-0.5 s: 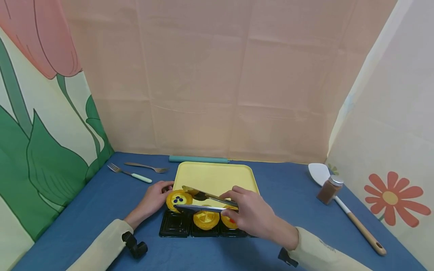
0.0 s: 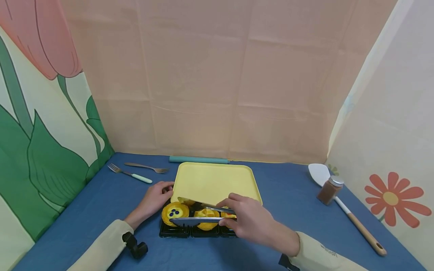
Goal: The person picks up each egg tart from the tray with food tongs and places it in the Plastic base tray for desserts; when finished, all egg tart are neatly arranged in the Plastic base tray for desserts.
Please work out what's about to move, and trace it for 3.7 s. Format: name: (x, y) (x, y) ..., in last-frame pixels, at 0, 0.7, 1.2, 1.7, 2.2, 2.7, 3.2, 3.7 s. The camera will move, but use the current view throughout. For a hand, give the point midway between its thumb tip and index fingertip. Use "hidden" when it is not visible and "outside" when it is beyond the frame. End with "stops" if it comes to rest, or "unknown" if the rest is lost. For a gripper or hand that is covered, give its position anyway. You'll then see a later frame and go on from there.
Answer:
metal food tongs: (203, 213) (205, 215) (214, 204) (246, 201) (274, 199) (292, 191) (292, 190) hidden
right hand: (216, 217) (217, 218) (225, 209) (255, 209) (281, 206) (298, 202) (299, 199) unknown

